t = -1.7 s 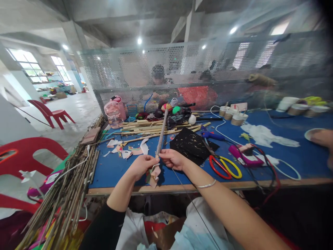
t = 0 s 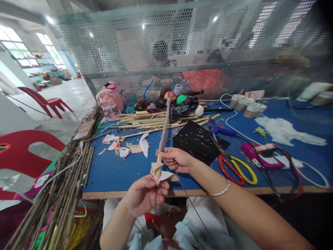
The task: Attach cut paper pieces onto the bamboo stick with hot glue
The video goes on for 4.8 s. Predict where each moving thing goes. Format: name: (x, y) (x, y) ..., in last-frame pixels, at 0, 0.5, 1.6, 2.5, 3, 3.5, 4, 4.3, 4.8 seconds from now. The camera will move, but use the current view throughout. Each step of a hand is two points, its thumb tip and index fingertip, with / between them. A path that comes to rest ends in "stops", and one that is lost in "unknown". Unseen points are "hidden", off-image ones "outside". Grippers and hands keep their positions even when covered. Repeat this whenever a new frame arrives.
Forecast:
left hand: (156, 184)/(161, 183) (160, 166)/(166, 166) (166, 163)/(167, 166) (157, 159)/(166, 166) (162, 170)/(172, 172) (161, 168)/(164, 170) (160, 165)/(157, 169) (161, 165)/(157, 166) (158, 168)/(176, 174)

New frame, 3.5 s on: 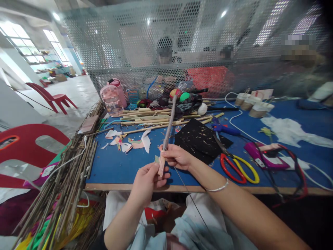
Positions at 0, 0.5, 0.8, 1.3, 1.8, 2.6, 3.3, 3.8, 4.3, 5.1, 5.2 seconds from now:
left hand: (162, 162)/(165, 165) (161, 160)/(158, 164) (162, 159)/(159, 161) (159, 163)/(177, 169) (159, 160)/(165, 165) (161, 164)/(160, 157) (157, 163)/(157, 157) (156, 159)/(148, 152) (160, 161)/(150, 149) (153, 160)/(168, 169) (157, 159)/(165, 165)

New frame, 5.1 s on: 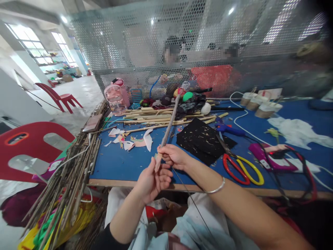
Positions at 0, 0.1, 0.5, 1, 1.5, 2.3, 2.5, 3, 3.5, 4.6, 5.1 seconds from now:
left hand: (154, 158)/(169, 167) (158, 157)/(166, 163) (162, 155)/(163, 164) (155, 153)/(159, 164) (153, 152)/(154, 159) (155, 152)/(156, 156) (156, 151)/(156, 156) (156, 155)/(158, 157) (155, 160)/(154, 161) (157, 157)/(158, 159) (157, 160)/(156, 159)
right hand: (158, 151)/(162, 152) (157, 150)/(162, 152) (156, 151)/(161, 152) (159, 150)/(162, 150) (157, 148)/(161, 150) (155, 150)/(159, 152) (157, 150)/(159, 151) (159, 152)/(162, 150) (157, 156)/(156, 154) (158, 157)/(160, 157) (158, 156)/(159, 156)

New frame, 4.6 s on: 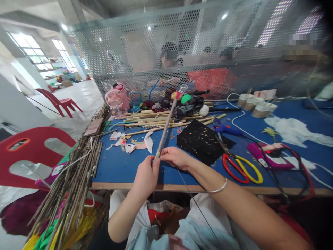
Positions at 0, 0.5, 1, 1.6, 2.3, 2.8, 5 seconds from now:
left hand: (159, 159)/(159, 161) (159, 162)/(157, 161) (156, 160)/(157, 163) (157, 156)/(159, 159) (163, 154)/(163, 160) (157, 156)/(163, 160) (159, 155)/(160, 160)
right hand: (160, 159)/(161, 158) (160, 158)/(160, 158) (158, 154)/(161, 157) (160, 154)/(158, 153) (161, 154)/(160, 152) (160, 152)/(159, 153) (158, 152)/(158, 154)

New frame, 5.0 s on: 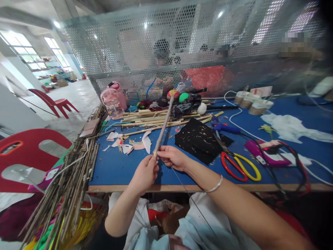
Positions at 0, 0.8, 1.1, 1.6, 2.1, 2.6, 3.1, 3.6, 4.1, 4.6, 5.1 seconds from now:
left hand: (158, 155)/(158, 160) (154, 156)/(154, 163) (151, 157)/(149, 155) (157, 161)/(155, 161) (152, 161)/(152, 168) (152, 160)/(154, 166) (153, 161)/(153, 168) (157, 169)/(151, 170) (155, 164)/(153, 175) (157, 173)/(148, 162) (154, 164)/(152, 177)

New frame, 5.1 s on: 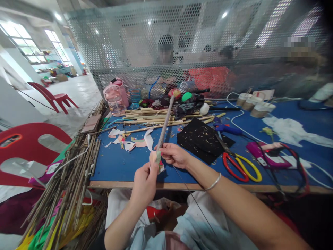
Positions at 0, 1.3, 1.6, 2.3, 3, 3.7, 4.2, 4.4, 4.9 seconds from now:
right hand: (158, 150)/(158, 151) (158, 150)/(161, 152) (159, 151)/(159, 151) (161, 149)/(160, 150) (162, 148)/(160, 149) (170, 161)/(161, 148) unknown

